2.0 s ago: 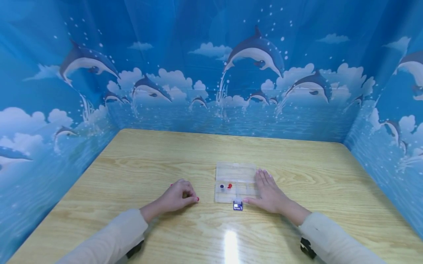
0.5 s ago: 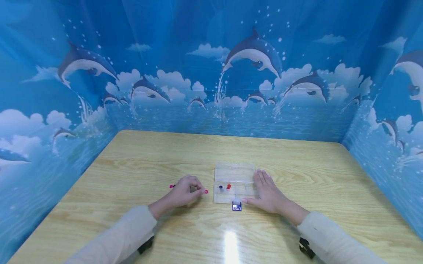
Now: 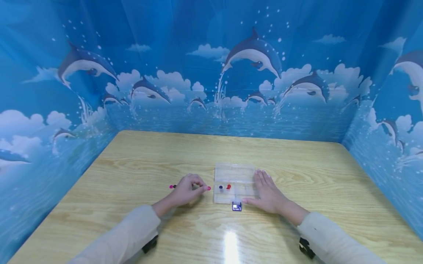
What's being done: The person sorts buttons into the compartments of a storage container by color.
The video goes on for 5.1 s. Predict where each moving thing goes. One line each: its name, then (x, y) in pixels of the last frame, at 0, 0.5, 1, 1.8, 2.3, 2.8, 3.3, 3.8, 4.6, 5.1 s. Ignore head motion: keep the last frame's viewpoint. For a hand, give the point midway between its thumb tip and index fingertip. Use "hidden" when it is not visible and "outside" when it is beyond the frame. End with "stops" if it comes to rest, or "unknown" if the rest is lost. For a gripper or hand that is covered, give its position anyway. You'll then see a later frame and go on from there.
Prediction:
pink button: (209, 188) (215, 186) (221, 185) (232, 184) (238, 183) (241, 184) (241, 185) (240, 189) stops
left hand: (206, 190) (212, 188) (218, 186) (229, 185) (236, 184) (239, 185) (239, 186) (239, 185) (231, 183) (224, 182)

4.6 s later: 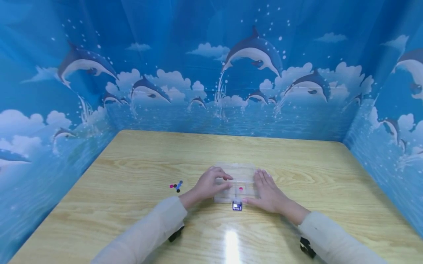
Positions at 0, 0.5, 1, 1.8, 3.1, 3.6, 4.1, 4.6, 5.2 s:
left hand: (232, 183) (224, 182) (215, 181) (203, 182) (186, 185) (180, 185) (172, 183) (171, 185) (171, 186)

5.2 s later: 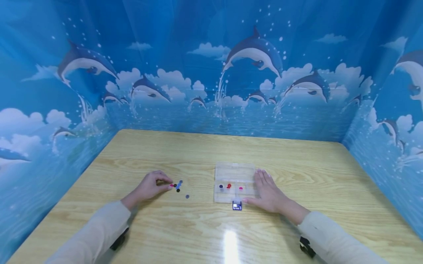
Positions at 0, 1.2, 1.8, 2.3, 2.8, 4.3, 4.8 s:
pink button: (171, 186) (171, 186) (172, 185) (175, 180) (179, 178) (190, 177) (194, 178)
left hand: (171, 186) (170, 187) (169, 185) (172, 182) (176, 180) (187, 178) (192, 178)

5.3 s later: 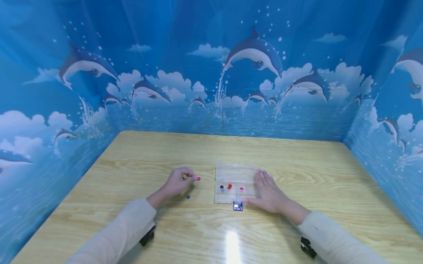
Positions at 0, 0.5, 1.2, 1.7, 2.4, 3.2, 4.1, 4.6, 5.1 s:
pink button: (198, 179) (204, 179) (216, 179) (220, 179) (230, 182) (239, 182) (245, 187) stops
left hand: (195, 179) (201, 179) (213, 179) (218, 180) (228, 182) (237, 183) (243, 187) (243, 187) (236, 183)

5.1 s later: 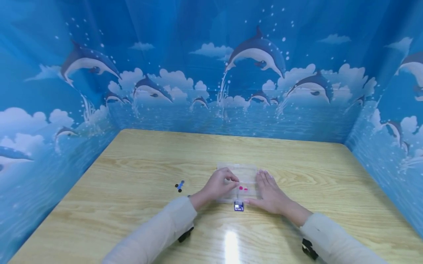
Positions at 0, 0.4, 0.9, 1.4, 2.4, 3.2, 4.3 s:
left hand: (238, 184) (234, 184) (227, 183) (220, 181) (206, 183) (197, 189) (193, 197)

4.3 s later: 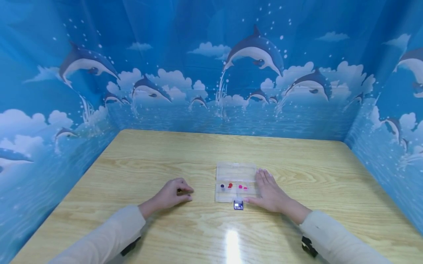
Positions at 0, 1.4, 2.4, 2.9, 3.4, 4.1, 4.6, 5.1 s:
gray button: (189, 195) (189, 196) (190, 194) (192, 190) (195, 187) (201, 185) (207, 184) (214, 183)
left hand: (192, 196) (189, 197) (189, 194) (190, 190) (193, 188) (198, 186) (204, 185) (211, 183)

